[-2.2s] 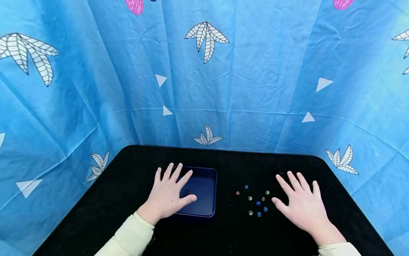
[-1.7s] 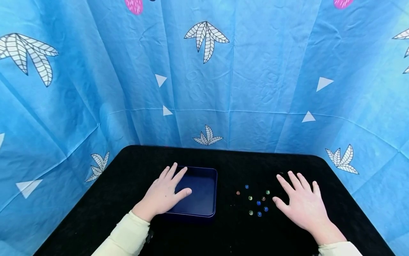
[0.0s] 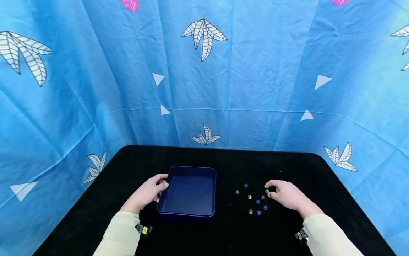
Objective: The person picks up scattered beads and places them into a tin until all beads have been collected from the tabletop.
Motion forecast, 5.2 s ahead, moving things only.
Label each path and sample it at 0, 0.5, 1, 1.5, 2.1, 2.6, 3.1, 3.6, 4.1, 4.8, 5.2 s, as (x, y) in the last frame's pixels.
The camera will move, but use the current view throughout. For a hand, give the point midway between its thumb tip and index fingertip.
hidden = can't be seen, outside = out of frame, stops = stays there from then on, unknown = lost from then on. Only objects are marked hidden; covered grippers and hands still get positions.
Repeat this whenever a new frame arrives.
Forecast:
green glass bead: (267, 191) (268, 182) (242, 181) (224, 181) (206, 189) (204, 206) stops
right hand: (264, 193) (264, 184) (240, 183) (221, 183) (203, 190) (202, 190) (212, 185) (233, 181) (250, 186) (259, 194) (259, 198)

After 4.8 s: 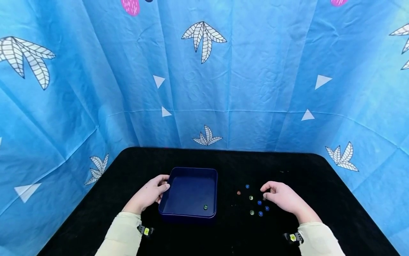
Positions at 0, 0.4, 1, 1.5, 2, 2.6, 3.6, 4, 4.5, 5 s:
red glass bead: (265, 198) (264, 197) (263, 196) (264, 194) (261, 191) (247, 188) (213, 190) (189, 191) stops
right hand: (261, 195) (261, 199) (262, 198) (263, 196) (259, 193) (245, 191) (207, 186) (207, 184) (215, 184) (234, 184)

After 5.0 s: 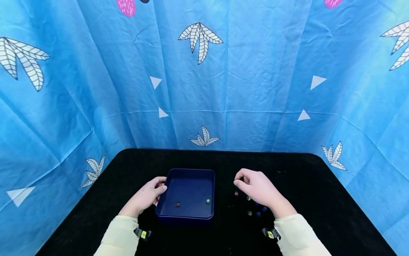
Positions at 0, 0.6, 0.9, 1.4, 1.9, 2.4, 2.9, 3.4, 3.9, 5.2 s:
blue glass bead: (258, 203) (258, 203) (258, 203) (258, 203) (258, 203) (257, 202) (257, 201) (257, 201) (253, 189) (204, 172)
right hand: (232, 183) (247, 189) (250, 193) (254, 202) (254, 204) (254, 203) (254, 203) (254, 202) (249, 191) (200, 175)

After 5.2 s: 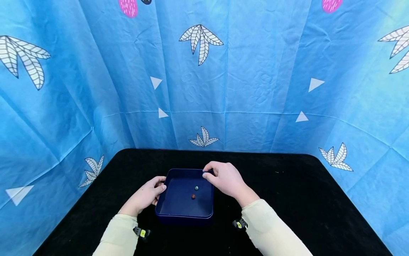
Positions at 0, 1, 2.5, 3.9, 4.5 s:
blue glass bead: (204, 172) (193, 191) stops
right hand: (200, 175) (206, 174) (248, 190) (260, 209) (260, 208)

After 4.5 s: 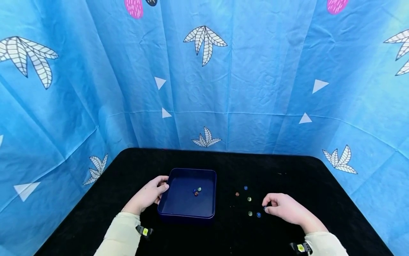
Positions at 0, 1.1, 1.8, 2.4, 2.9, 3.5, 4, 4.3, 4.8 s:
blue glass bead: (265, 208) (257, 192) (242, 186) (224, 184) (211, 180) (197, 174) (195, 184) stops
right hand: (262, 209) (255, 194) (240, 188) (222, 185) (208, 181) (193, 175) (195, 175) (200, 176) (207, 176)

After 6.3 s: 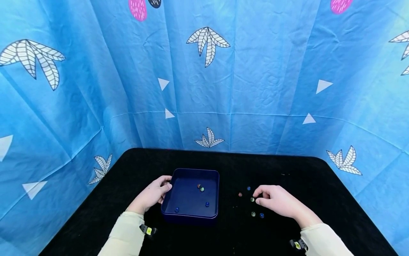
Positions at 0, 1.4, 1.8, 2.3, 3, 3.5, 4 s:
blue glass bead: (262, 215) (261, 214) (261, 209) (257, 195) (237, 185) (219, 181) (208, 176)
right hand: (253, 200) (260, 217) (260, 211) (256, 197) (236, 187) (218, 183) (205, 178)

